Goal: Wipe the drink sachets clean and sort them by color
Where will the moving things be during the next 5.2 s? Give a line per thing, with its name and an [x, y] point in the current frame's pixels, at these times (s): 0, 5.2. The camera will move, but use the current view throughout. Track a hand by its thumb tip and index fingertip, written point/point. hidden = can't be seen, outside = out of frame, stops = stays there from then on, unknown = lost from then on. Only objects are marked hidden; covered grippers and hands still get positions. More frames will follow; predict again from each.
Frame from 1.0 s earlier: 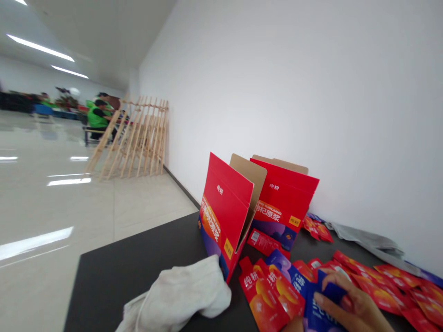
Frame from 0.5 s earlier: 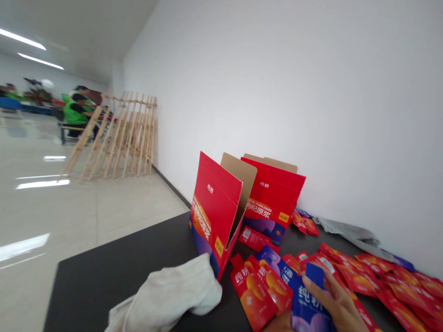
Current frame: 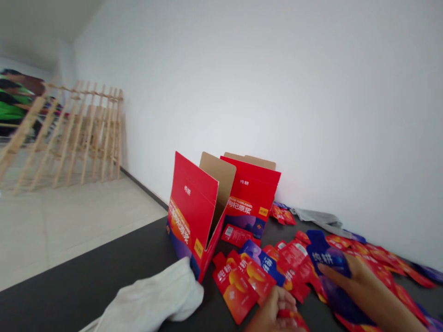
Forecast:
red drink sachet: [293, 321] outside
left hand: outside/[295, 305] [307, 328]/[313, 315]

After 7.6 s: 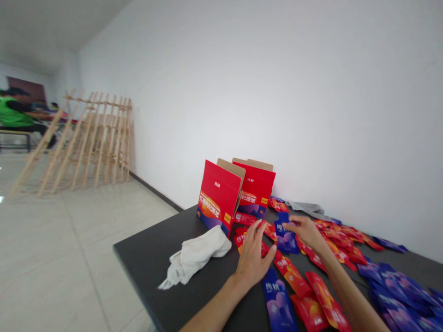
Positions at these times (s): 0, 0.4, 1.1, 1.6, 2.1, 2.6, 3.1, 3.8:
blue drink sachet: [286, 235] [288, 269] [262, 248] [281, 283] [283, 282] [416, 306] outside outside
blue drink sachet: [279, 303] [279, 303] [279, 308] [289, 293] [291, 295] [420, 314] outside outside
left hand: [274, 248]/[267, 225] [296, 271]/[290, 269] [270, 243]/[267, 245] [282, 261]/[286, 266] [292, 274]/[289, 268] [290, 269]/[285, 263] [291, 271]/[284, 262] [289, 266]/[284, 258]
right hand: [282, 224]/[287, 231] [283, 240]/[289, 252] [274, 305]/[280, 281] [290, 275]/[289, 269] [298, 282]/[303, 268] [420, 307]/[424, 301] outside outside

